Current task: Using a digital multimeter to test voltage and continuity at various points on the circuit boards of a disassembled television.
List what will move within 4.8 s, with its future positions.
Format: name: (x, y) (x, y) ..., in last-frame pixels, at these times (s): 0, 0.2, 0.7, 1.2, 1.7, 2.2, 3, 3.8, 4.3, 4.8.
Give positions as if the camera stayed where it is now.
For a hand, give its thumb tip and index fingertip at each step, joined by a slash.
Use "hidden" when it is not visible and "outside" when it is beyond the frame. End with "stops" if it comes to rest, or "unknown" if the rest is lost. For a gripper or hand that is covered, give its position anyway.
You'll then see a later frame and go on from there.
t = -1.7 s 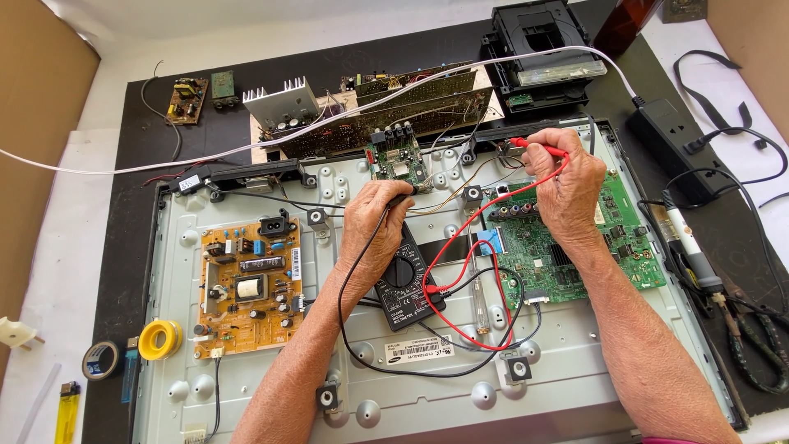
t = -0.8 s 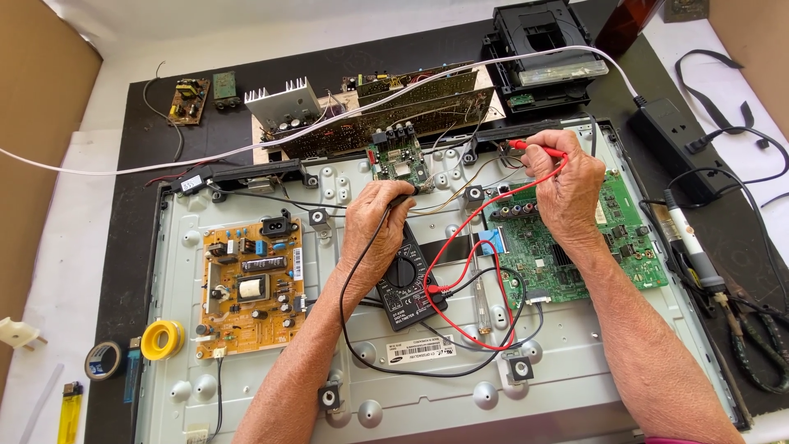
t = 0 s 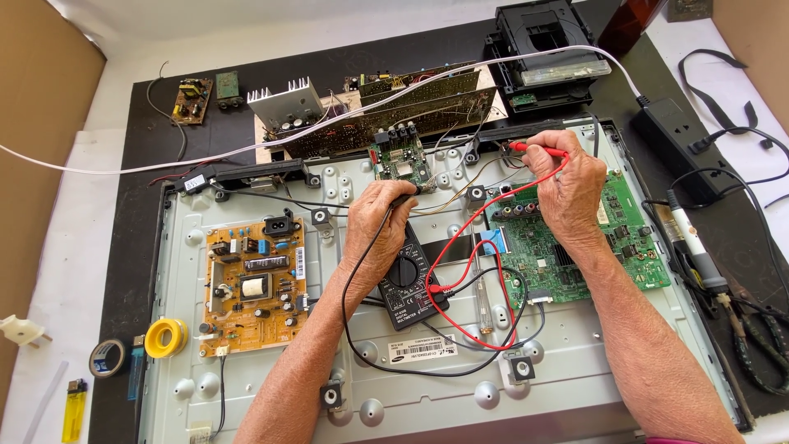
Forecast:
red multimeter probe: (534, 149) (535, 149) (535, 148) (474, 193) (460, 195) (453, 198) stops
black multimeter probe: (401, 200) (401, 200) (400, 203) (401, 204) (401, 205) (410, 208) (416, 208) stops
right hand: (527, 141)/(530, 141) (527, 142)/(528, 143) (529, 141)/(530, 140) (467, 194)/(464, 192) (455, 200)/(449, 190) (448, 204)/(446, 196) (450, 202)/(444, 194) stops

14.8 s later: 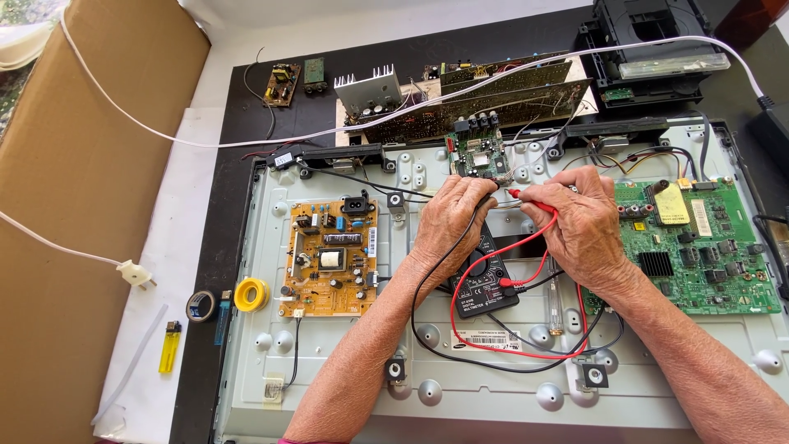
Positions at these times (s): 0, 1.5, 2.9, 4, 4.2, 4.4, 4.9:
right hand: (526, 202)/(525, 194) (519, 204)/(515, 196) (511, 207)/(507, 187) (514, 207)/(512, 194) stops

